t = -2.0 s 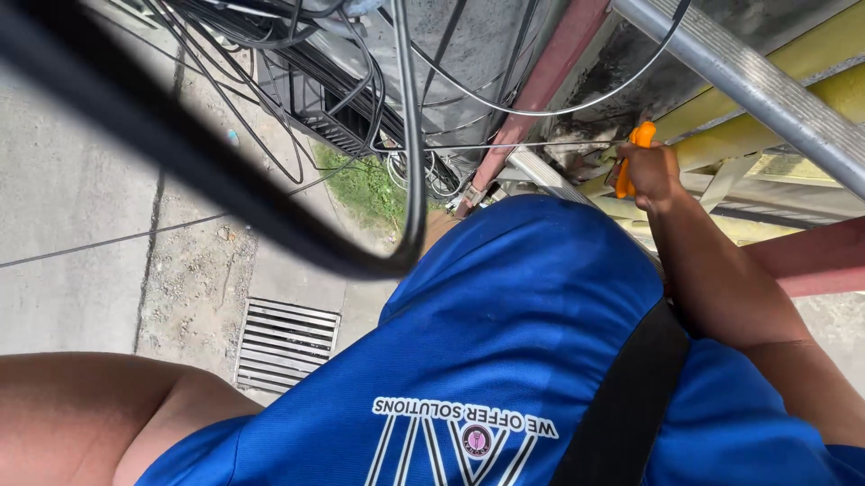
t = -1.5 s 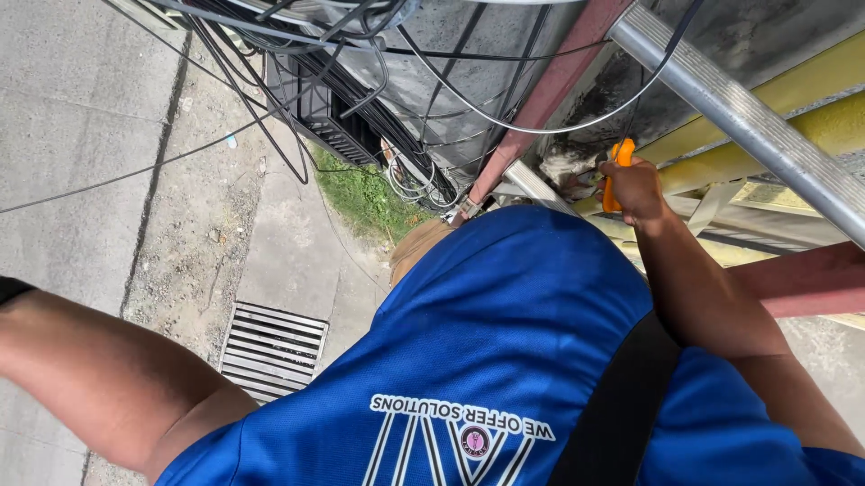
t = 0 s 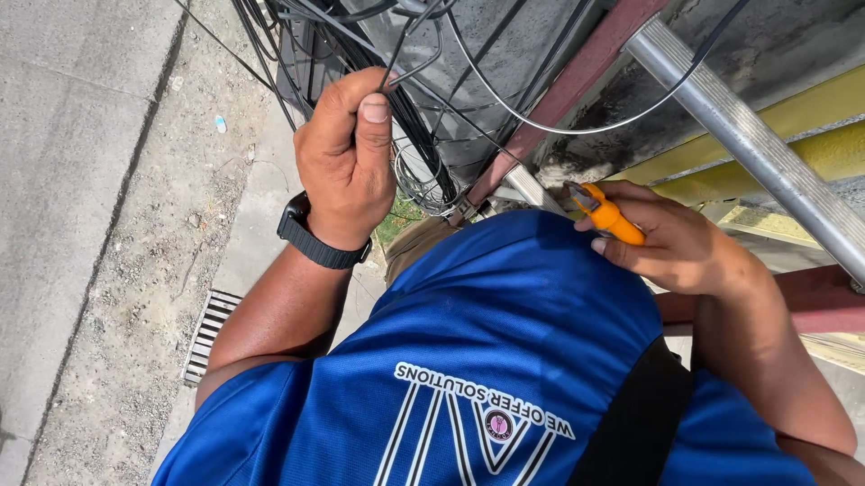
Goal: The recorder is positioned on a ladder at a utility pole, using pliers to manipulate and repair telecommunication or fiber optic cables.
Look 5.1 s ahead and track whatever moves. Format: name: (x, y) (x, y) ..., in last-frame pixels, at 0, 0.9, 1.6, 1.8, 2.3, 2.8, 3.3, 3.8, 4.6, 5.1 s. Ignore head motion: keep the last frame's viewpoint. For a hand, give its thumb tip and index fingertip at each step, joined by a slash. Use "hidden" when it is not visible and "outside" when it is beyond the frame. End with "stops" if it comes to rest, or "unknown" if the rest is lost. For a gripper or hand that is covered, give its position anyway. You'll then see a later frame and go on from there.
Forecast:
orange-handled cutting pliers: (603, 213) (474, 107) (477, 127) (536, 213) (600, 201) (668, 187) (668, 263) (532, 250) (712, 239) (408, 182)
thin black-and-grey fiber drop cable: (395, 65) (420, 79) (407, 147) (401, 215) (516, 171) (514, 189) (566, 213) (645, 132) (800, 45) outside
left hand: (380, 97)/(386, 82) (413, 132)/(430, 108) (394, 161)/(402, 151) (372, 206)/(372, 203) (507, 176)/(494, 172) (419, 151)/(462, 184) (397, 310)/(398, 321) (615, 183)/(645, 102) (450, 261)/(526, 175) unknown
right hand: (602, 250)/(588, 224) (516, 152)/(489, 90) (508, 142)/(512, 72) (506, 200)/(526, 109) (576, 217)/(582, 202) (641, 211)/(640, 135) (617, 249)/(622, 210) (538, 256)/(520, 227) (659, 250)/(663, 210) (416, 242)/(393, 179)

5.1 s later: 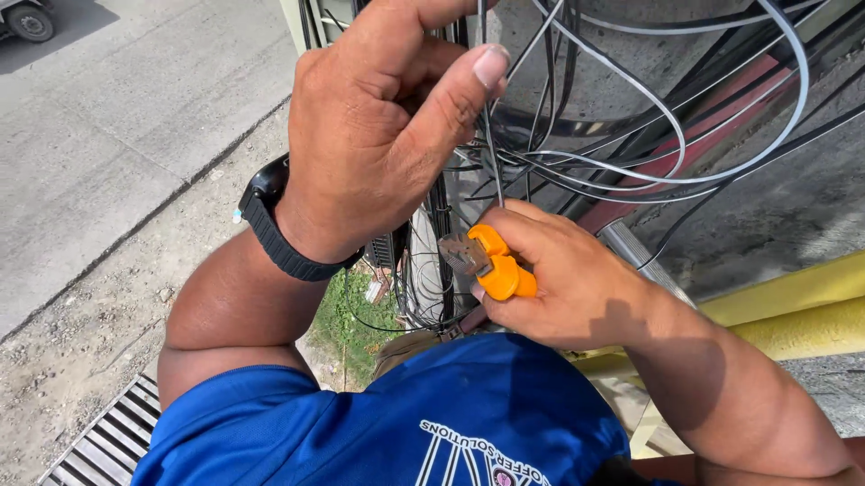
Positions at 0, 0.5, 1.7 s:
orange-handled cutting pliers: (489, 263) (459, 256) (426, 213)
thin black-and-grey fiber drop cable: (492, 149) (474, 147) (451, 85)
left hand: (497, 62)/(493, 5) (469, 2)/(462, 4) outside
right hand: (482, 303)/(480, 259) (445, 295)/(449, 262) (417, 260)/(430, 209)

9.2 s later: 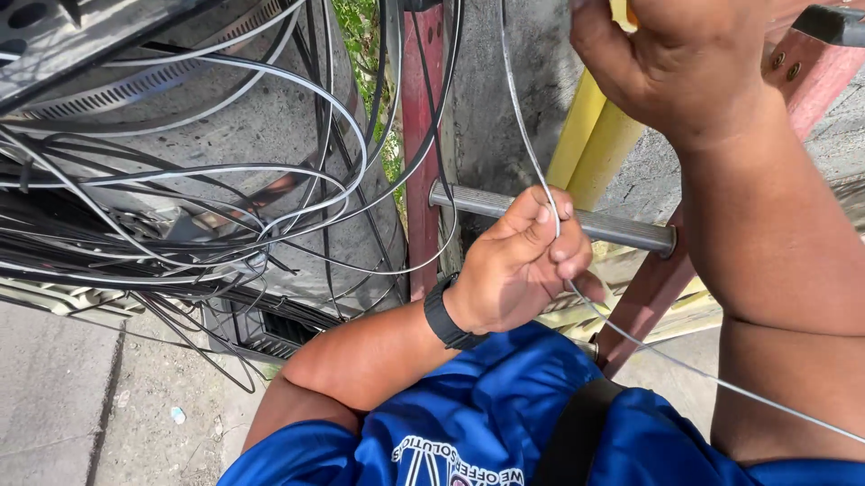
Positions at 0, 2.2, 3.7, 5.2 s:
orange-handled cutting pliers: hidden hidden (537, 283) (591, 280)
thin black-and-grey fiber drop cable: (554, 219) (508, 286) (498, 284) (527, 291)
left hand: (541, 212)/(566, 216) (445, 316)/(466, 310) (494, 292)/(489, 280) (513, 300)/(513, 282)

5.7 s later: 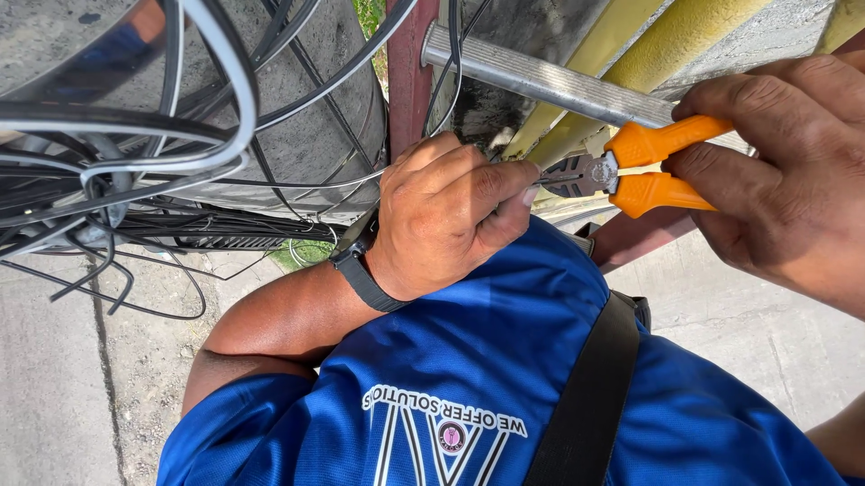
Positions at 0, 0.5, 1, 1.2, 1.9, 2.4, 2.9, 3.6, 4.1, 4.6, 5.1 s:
orange-handled cutting pliers: (637, 170) (629, 167) (587, 178) (586, 180) (584, 182) (589, 191) (554, 223) (541, 208) (586, 201) (592, 194) (579, 219)
thin black-and-grey fiber drop cable: (549, 181) (539, 176) (522, 172) (522, 172) (524, 173) (531, 178) (513, 183) (493, 155) (501, 148) (490, 141) (446, 143)
left hand: (527, 193)/(533, 171) (520, 185)/(516, 168) (516, 184)/(507, 167) (515, 184)/(508, 169) (519, 191)/(506, 177) (524, 194)/(517, 170) (513, 187)/(502, 176) (481, 169)/(488, 162) (444, 159)/(449, 152) (416, 152)/(415, 142) (429, 139)/(419, 126)
right hand: (681, 191)/(674, 140) (656, 204)/(654, 154) (601, 239)/(610, 176) (596, 251)/(604, 176) (590, 233)/(594, 180) (599, 236)/(598, 190) (561, 271)/(555, 265) (544, 257)/(522, 251) (586, 268)/(588, 257) (592, 258)/(590, 248) (577, 256)/(559, 242)

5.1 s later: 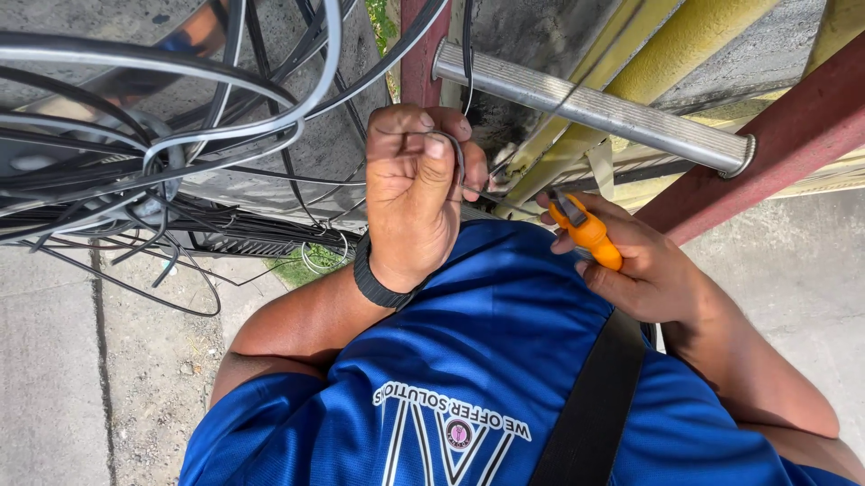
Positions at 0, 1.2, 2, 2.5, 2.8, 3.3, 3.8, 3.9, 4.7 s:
orange-handled cutting pliers: (584, 228) (571, 191) (605, 173) (608, 159) (606, 163) (592, 174) (567, 191) (534, 194) (533, 162)
thin black-and-grey fiber drop cable: (457, 151) (498, 138) (503, 173) (519, 192) (511, 200) (496, 207) (483, 195) (475, 191) (475, 137)
left hand: (441, 146)/(432, 135) (485, 144)/(478, 121) (484, 189)/(493, 160) (503, 211)/(507, 193) (483, 207)/(491, 198) (470, 220)/(477, 220) (455, 201)/(458, 188) (456, 196)/(459, 183) (459, 137)/(467, 123)
right hand: (582, 264)/(564, 250) (521, 197)/(520, 144) (534, 189)/(545, 170) (545, 187)/(548, 166) (541, 200)/(542, 178) (524, 203)/(537, 178) (507, 210)/(517, 190) (489, 212)/(496, 195) (474, 166)/(490, 128)

